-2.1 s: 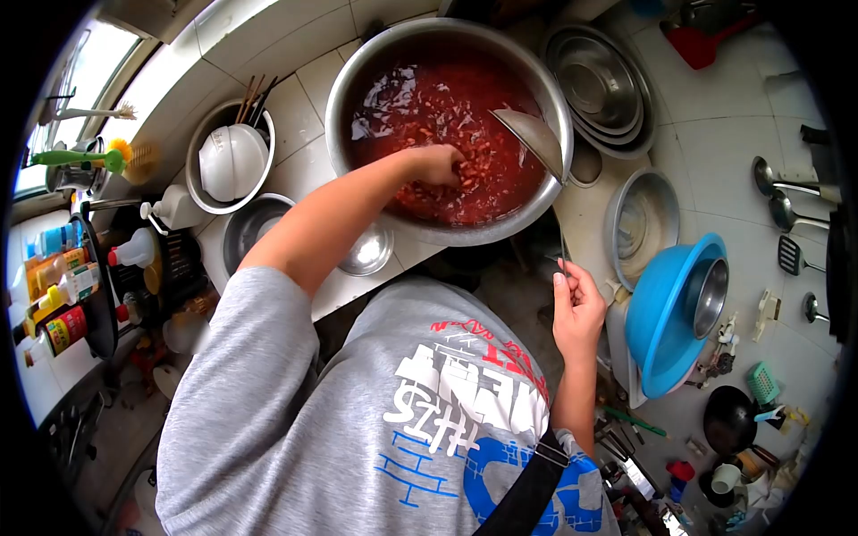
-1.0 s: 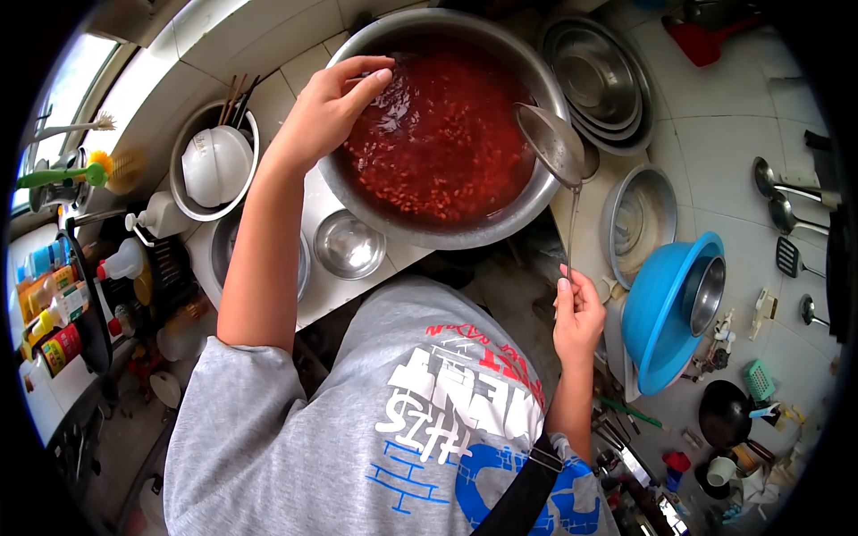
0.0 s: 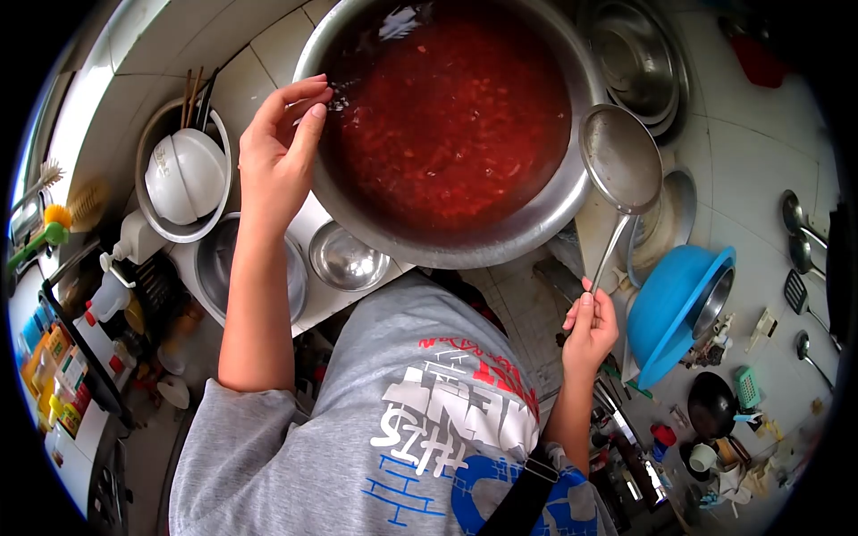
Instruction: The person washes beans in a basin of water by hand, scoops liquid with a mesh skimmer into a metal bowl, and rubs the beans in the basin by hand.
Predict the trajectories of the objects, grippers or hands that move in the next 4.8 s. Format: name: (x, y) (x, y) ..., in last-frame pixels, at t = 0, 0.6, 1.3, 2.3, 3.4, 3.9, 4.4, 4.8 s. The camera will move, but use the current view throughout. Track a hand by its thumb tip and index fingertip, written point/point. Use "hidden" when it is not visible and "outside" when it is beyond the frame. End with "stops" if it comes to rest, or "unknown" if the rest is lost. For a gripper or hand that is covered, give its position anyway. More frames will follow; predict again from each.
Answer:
metal mesh skimmer: (621, 159) (620, 152) (615, 145) (493, 116) (410, 67) (505, 74) (563, 115) (459, 143)
left hand: (319, 104)/(322, 85) (305, 100)/(309, 79) (321, 99)/(323, 81) (315, 110)/(317, 94) (298, 119)/(301, 104) (312, 120)/(315, 106) (290, 127)/(292, 110) (292, 145)/(294, 127)
right hand: (586, 296)/(584, 280) (586, 289)/(582, 274) (584, 285)/(580, 271) (517, 260)/(510, 251) (475, 192)/(460, 191) (564, 272)/(543, 259) (581, 286)/(566, 270) (506, 279)/(499, 270)

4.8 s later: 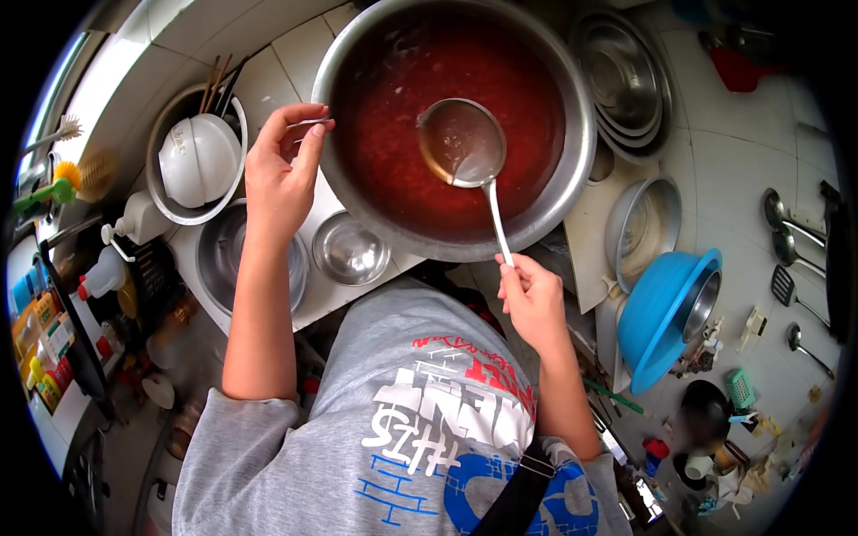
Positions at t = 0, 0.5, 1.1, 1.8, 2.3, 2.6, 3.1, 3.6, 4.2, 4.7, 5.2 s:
metal mesh skimmer: (463, 143) (504, 135) (552, 135) (456, 143) (484, 180) (449, 181) (484, 187) (519, 127) (545, 116) (425, 90) (644, 107)
left hand: (318, 125)/(320, 111) (315, 129)/(317, 115) (314, 127)/(317, 113) (303, 138)/(305, 125) (308, 136)/(311, 122) (308, 138)/(311, 123) (302, 146)/(303, 131) (302, 143)/(305, 128) (311, 139)/(315, 124) (292, 145)/(295, 130) (309, 133)/(311, 119)
right hand: (504, 268)/(497, 262) (551, 286)/(536, 276) (561, 274)/(551, 262) (519, 288)/(501, 281) (545, 298)/(542, 291) (515, 300)/(503, 296) (547, 297)/(544, 289) (567, 288)/(549, 277) (560, 247)/(550, 238) (489, 219)/(470, 217) (642, 272)/(626, 254)

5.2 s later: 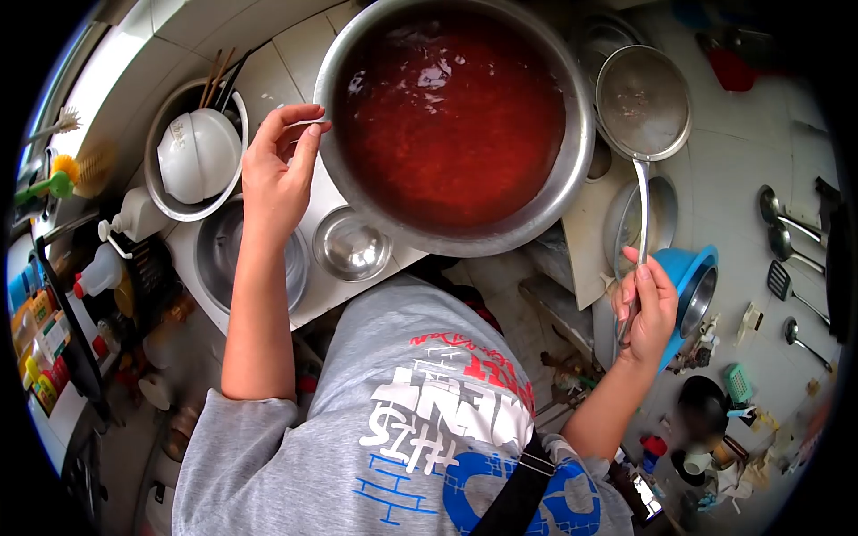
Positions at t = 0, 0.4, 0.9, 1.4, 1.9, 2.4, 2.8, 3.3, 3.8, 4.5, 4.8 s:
metal mesh skimmer: (643, 105) (655, 130) (522, 130) (558, 132) (580, 145) (630, 227) (605, 319) (570, 274) (482, 231) (481, 317) (532, 401)
right hand: (643, 265)/(627, 248) (640, 288)/(627, 270) (544, 238)/(525, 235) (551, 241)/(537, 237) (565, 279)/(555, 267) (599, 348)/(570, 348) (573, 388)/(552, 392) (522, 327)/(515, 328) (479, 286)/(479, 286) (497, 375)/(493, 392) (527, 436)/(520, 457)

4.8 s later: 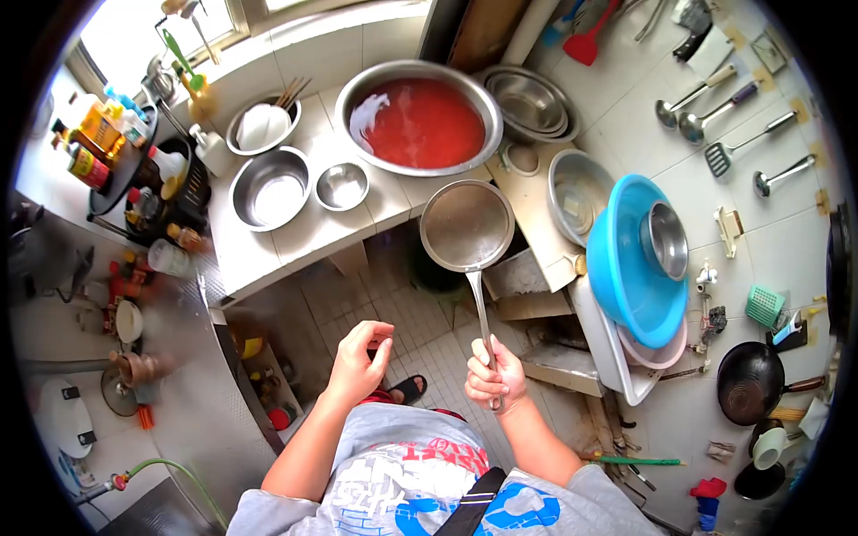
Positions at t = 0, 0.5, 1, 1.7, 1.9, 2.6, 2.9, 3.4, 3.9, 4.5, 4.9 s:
metal mesh skimmer: (466, 226) (481, 147) (435, 80) (411, 57) (456, 56) (510, 74) (475, 74) (410, 88) (336, 96) (291, 102) (258, 136)
medium steel bowl: (271, 189) (271, 189) (271, 189) (263, 212) (300, 145) (430, 113) (428, 121) (400, 115) (349, 121) (286, 146) (262, 190)
left hand: (388, 341)/(389, 332) (387, 258)/(388, 247) (358, 141)/(359, 137) (236, 230)/(241, 238) (260, 147)/(259, 153) (404, 100)/(399, 104) (399, 112)/(393, 121) (366, 115)/(365, 126) (314, 133)/(318, 142) (260, 166)/(269, 168) (243, 213)/(251, 215)
right hand: (493, 333)/(489, 360) (491, 231)/(470, 252) (442, 143)/(439, 157) (436, 110)/(436, 124) (473, 112)/(469, 126) (511, 133)/(504, 146) (494, 132)/(484, 145) (447, 129)/(444, 142) (396, 127)/(390, 143) (359, 130)/(347, 148) (328, 150)/(331, 150)

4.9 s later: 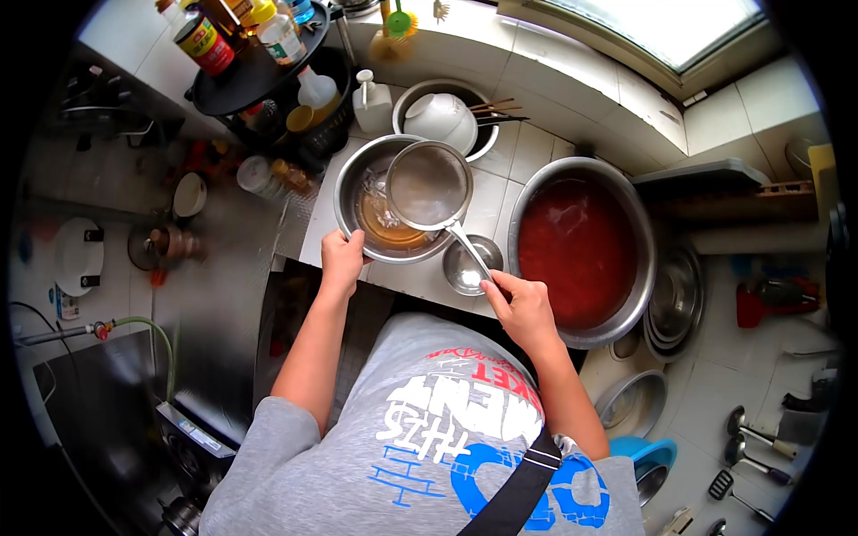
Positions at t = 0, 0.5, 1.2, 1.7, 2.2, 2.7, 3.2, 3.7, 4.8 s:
metal mesh skimmer: (429, 186) (384, 199) (413, 208) (435, 231) (460, 191) (447, 174) (464, 157) (456, 145) (428, 164)
medium steel bowl: (398, 198) (387, 192) (400, 194) (416, 202) (433, 202) (433, 195) (414, 201) (398, 206) (396, 213)
left hand: (361, 231)/(369, 238) (347, 231)/(347, 244) (353, 224)/(350, 239) (370, 229)/(366, 241) (388, 227)/(386, 237) (390, 222)/(392, 235) (376, 230)/(386, 235) (365, 238)/(373, 242) (430, 231)/(435, 207)
right hand: (487, 284)/(490, 279) (439, 280)/(444, 285) (468, 283)/(471, 285) (504, 272)/(505, 273) (535, 223)/(534, 227) (547, 219)/(550, 222) (542, 255)/(539, 251) (527, 249)/(526, 243) (460, 252)/(449, 258)

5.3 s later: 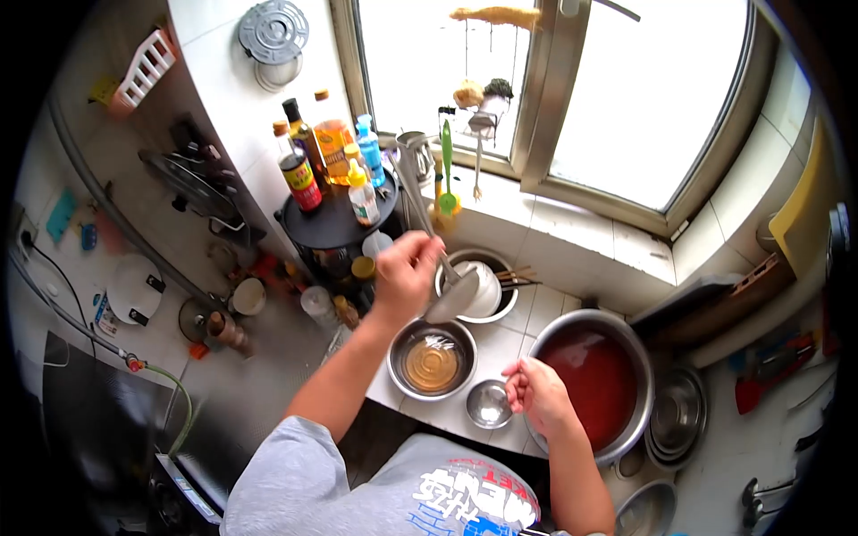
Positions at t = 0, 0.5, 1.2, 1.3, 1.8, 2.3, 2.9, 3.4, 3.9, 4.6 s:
metal mesh skimmer: (452, 296) (326, 76) (345, 71) (344, 71) (333, 82) (417, 121) hidden hidden hidden hidden
left hand: (439, 240)/(433, 250) (295, 22)/(299, 27) (306, 27)/(305, 32) (310, 25)/(308, 31) (309, 30)/(297, 44) (578, 257)/(571, 258) (579, 382)/(565, 367) (604, 374)/(606, 378) (610, 380)/(610, 377) (579, 383)/(589, 366)
right hand: (525, 359)/(507, 375) (513, 361)/(502, 372) (523, 356)/(513, 366) (523, 355)/(513, 365) (525, 356)/(515, 366) (579, 399)/(576, 403) (596, 411)/(599, 418) (605, 376)/(609, 372) (616, 378)/(606, 371) (597, 395)/(595, 389)

